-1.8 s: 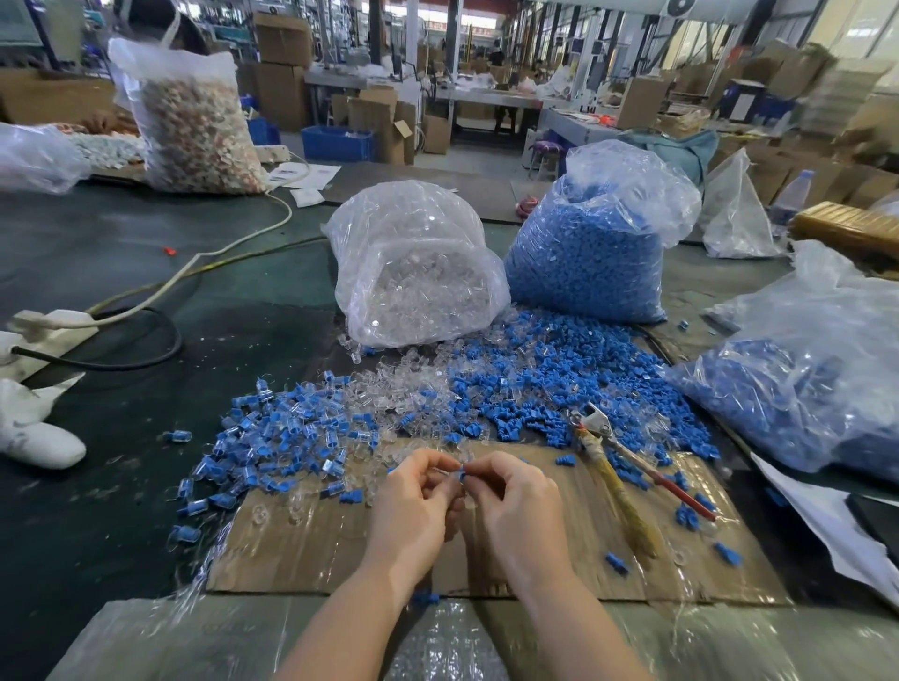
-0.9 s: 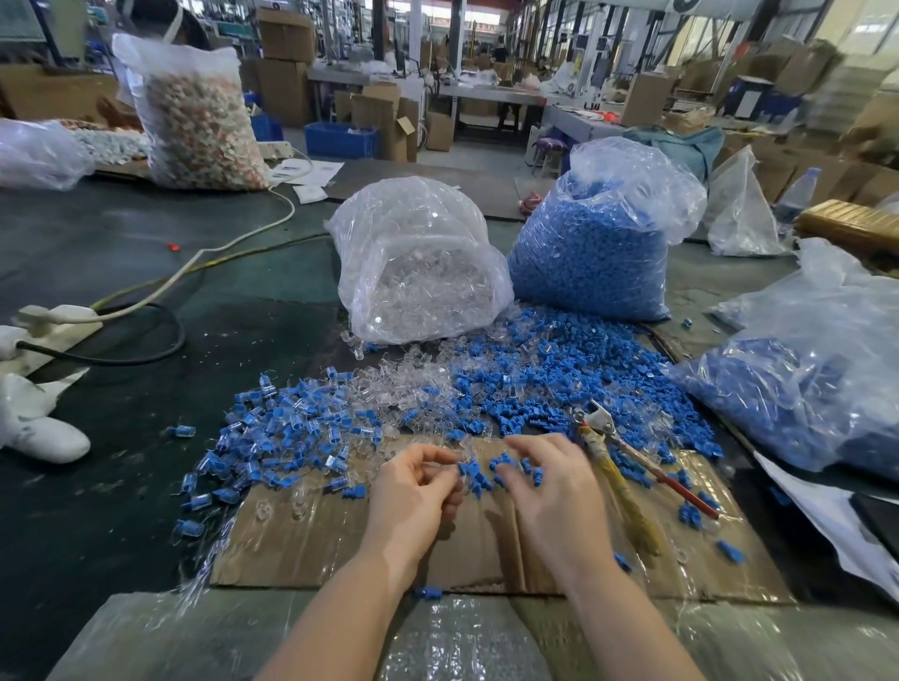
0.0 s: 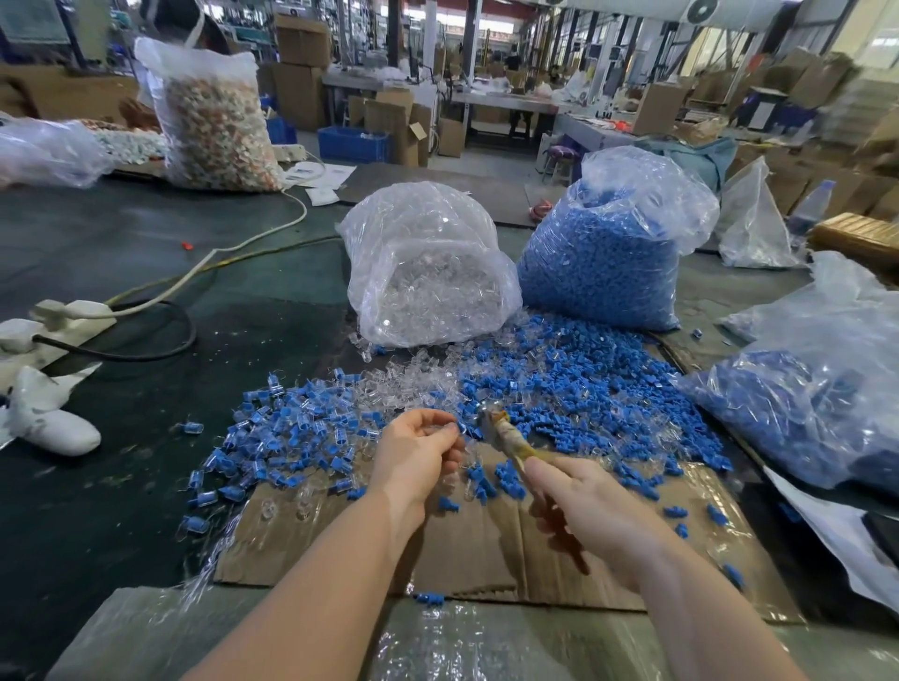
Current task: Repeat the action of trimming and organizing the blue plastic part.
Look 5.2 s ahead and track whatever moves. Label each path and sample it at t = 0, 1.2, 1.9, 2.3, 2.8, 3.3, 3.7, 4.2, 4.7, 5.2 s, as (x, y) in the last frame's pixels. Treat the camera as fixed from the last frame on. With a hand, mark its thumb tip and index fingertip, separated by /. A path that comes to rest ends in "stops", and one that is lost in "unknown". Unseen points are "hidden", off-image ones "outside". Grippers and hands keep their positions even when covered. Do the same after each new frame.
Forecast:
cutting pliers with yellow and red handles: (525, 456) (498, 470) (502, 470) (501, 468) (588, 447) (595, 462) (604, 464) stops
left hand: (452, 429)/(457, 421) (443, 424)/(451, 416) (444, 423)/(452, 413) (442, 416)/(448, 406) (376, 407)/(385, 399) (368, 422)/(365, 394) (453, 456)/(456, 446) (464, 467)/(466, 451) (478, 474)/(482, 463) (460, 466)/(468, 447)
right hand: (521, 460)/(520, 493) (528, 535)/(490, 506) (519, 516)/(481, 479) (518, 525)/(482, 474) (574, 477)/(603, 428) (578, 475)/(623, 435) (530, 473)/(527, 457) (508, 478)/(500, 473) (517, 474)/(502, 467) (485, 471)/(483, 471)

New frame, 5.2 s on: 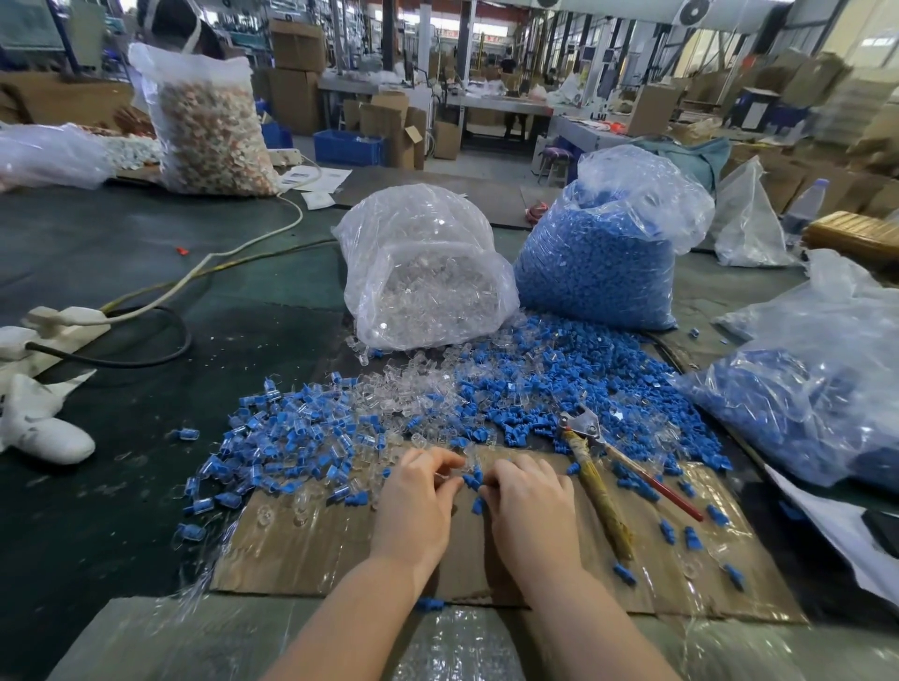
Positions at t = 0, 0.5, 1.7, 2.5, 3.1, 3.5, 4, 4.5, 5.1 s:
left hand: (459, 469)/(466, 450) (458, 457)/(463, 436) (474, 474)/(476, 474) (460, 474)/(466, 466) (469, 487)/(474, 479) (468, 489)/(473, 482) (465, 485)/(470, 471) (469, 487)/(478, 476) (479, 496)/(489, 491)
right hand: (484, 473)/(482, 474) (491, 476)/(473, 466) (517, 478)/(505, 474) (504, 477)/(503, 472) (505, 487)/(507, 485) (503, 488)/(506, 493) (493, 499)/(496, 504) (487, 501)/(493, 510) (487, 503)/(493, 511)

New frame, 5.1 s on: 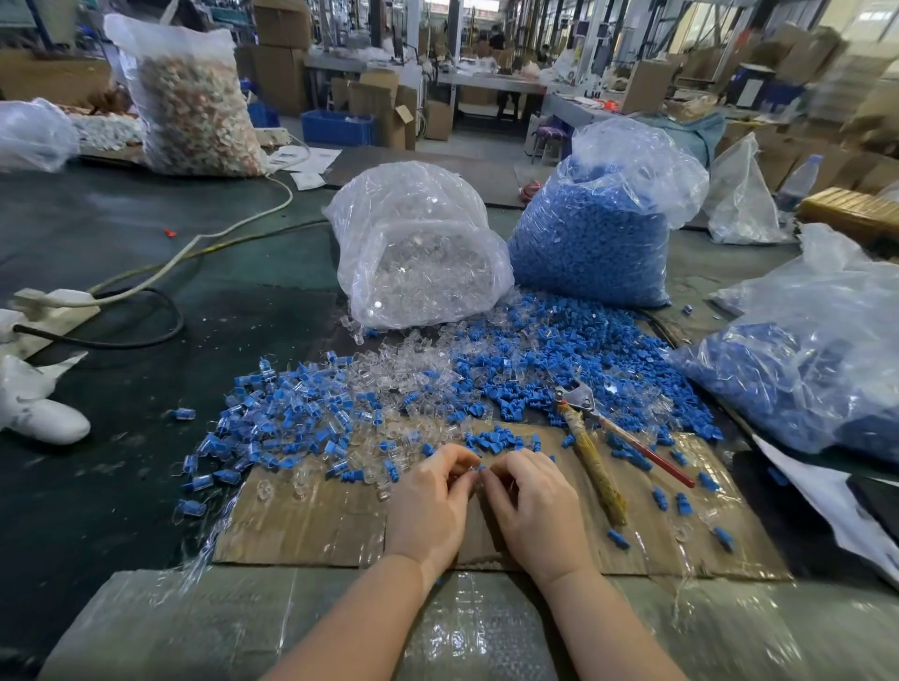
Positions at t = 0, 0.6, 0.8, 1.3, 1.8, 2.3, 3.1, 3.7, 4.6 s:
cutting pliers with yellow and red handles: (598, 440) (598, 440) (598, 440) (589, 431) (565, 401) (501, 426) (498, 435) (527, 416) (580, 426)
small blue and clear plastic part: (478, 468) (476, 466) (474, 463) (467, 447) (463, 408) (441, 383) (437, 382) hidden hidden
left hand: (477, 467)/(486, 462) (471, 462)/(484, 455) (475, 461)/(483, 459) (466, 449)/(470, 443) (460, 409)/(462, 403) (433, 384)/(434, 377) (435, 383)/(437, 379) (405, 382)/(411, 377) (473, 439)/(479, 419)
right hand: (484, 474)/(490, 482) (482, 481)/(479, 460) (483, 480)/(479, 463) (579, 440)/(631, 413) (562, 408)/(578, 411) (501, 470)/(496, 455) (509, 477)/(495, 463) (526, 474)/(509, 425) (564, 440)/(598, 406)

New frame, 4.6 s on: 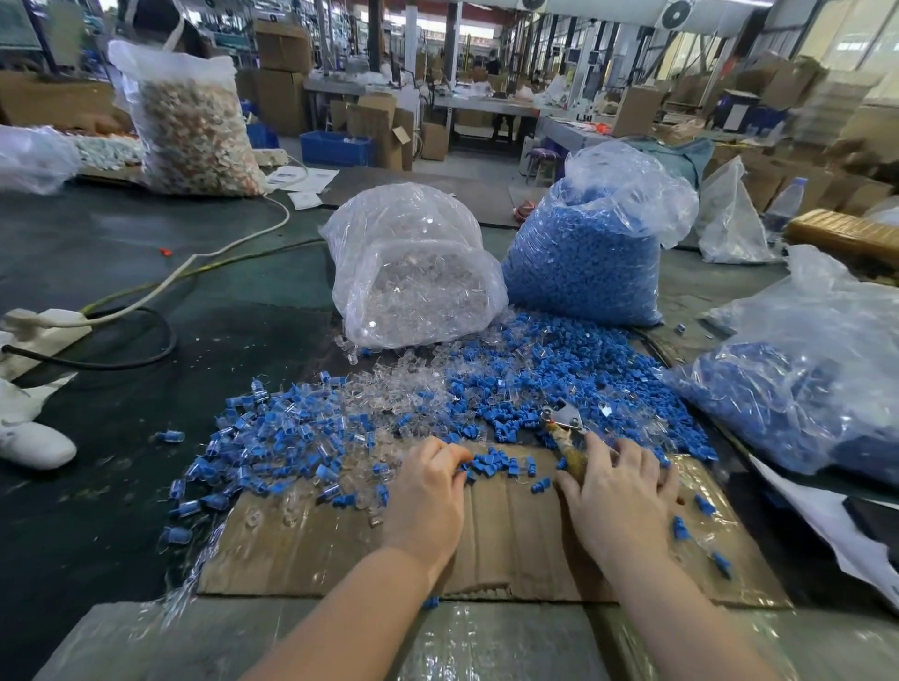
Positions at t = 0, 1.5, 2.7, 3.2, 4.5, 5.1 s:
cutting pliers with yellow and red handles: (575, 448) (589, 458) stops
left hand: (467, 462)/(472, 441) (455, 468)/(464, 453) (463, 473)/(471, 463) (465, 472)/(475, 473) stops
right hand: (558, 462)/(592, 427) (504, 496)/(493, 467) (486, 484)/(491, 481) (481, 480)/(489, 488) (468, 484)/(472, 474) (467, 487)/(472, 476)

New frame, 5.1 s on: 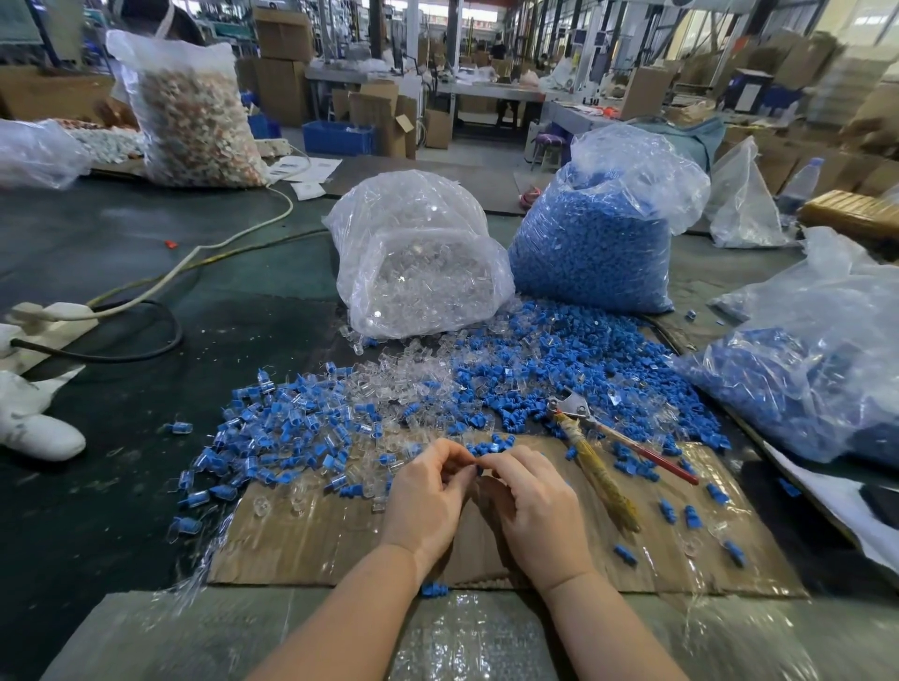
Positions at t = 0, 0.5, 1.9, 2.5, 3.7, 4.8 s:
cutting pliers with yellow and red handles: (600, 448) (600, 448) (503, 458) (505, 458) (549, 428) (589, 445)
small blue and clear plastic part: (478, 468) (477, 466) (450, 414) (452, 409) hidden hidden
left hand: (474, 465)/(484, 465) (472, 461)/(480, 462) (443, 415)/(447, 412) (440, 406)/(444, 405) (380, 393)/(387, 389) (467, 458)/(465, 418)
right hand: (475, 476)/(480, 466) (509, 461)/(514, 440) (505, 492)/(500, 493) (527, 520)/(509, 497) (549, 467)/(556, 411) (505, 457)/(492, 423)

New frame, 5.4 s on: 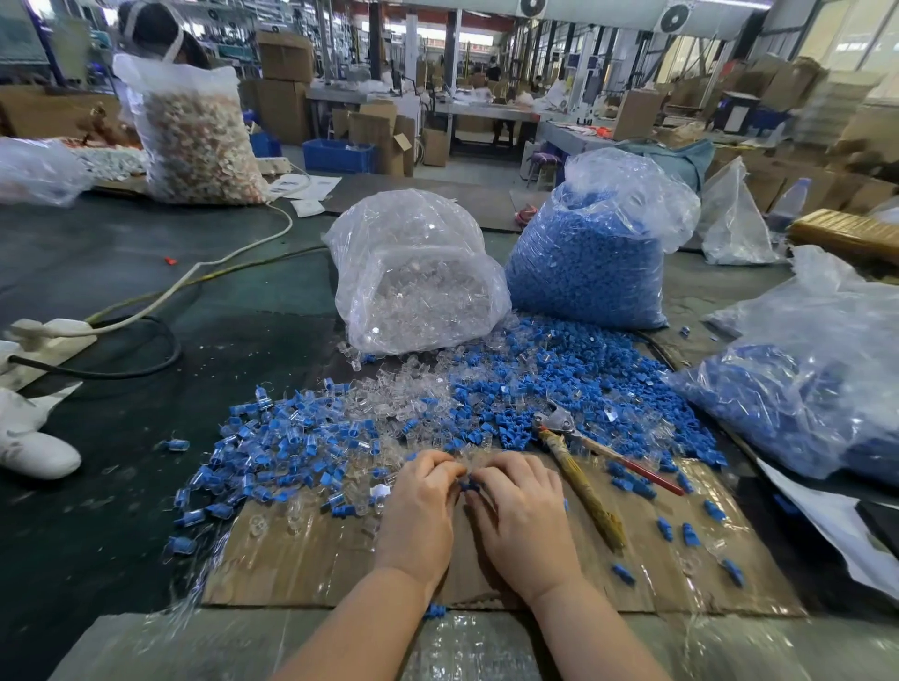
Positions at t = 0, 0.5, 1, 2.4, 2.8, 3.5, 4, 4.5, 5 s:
cutting pliers with yellow and red handles: (584, 462) (584, 462) (584, 462) (584, 462) (584, 462) (584, 462) (584, 462) (570, 451) (528, 431)
small blue and clear plastic part: hidden hidden hidden (468, 479) (472, 480) (473, 483) (467, 473) (463, 459) (455, 416)
left hand: (462, 476)/(466, 448) (460, 483)/(465, 456) (460, 481)/(467, 474) (455, 469)/(464, 453) (464, 481)/(477, 475) (462, 476)/(482, 471) (462, 473)/(471, 469) (460, 456)/(465, 452) (454, 416)/(454, 408)
right hand: (475, 496)/(474, 484) (480, 497)/(481, 490) (476, 493)/(488, 496) (476, 496)/(486, 505) (478, 492)/(489, 506) (472, 492)/(471, 475) (518, 475)/(530, 449) (568, 466)/(606, 426) (528, 432)/(533, 457)

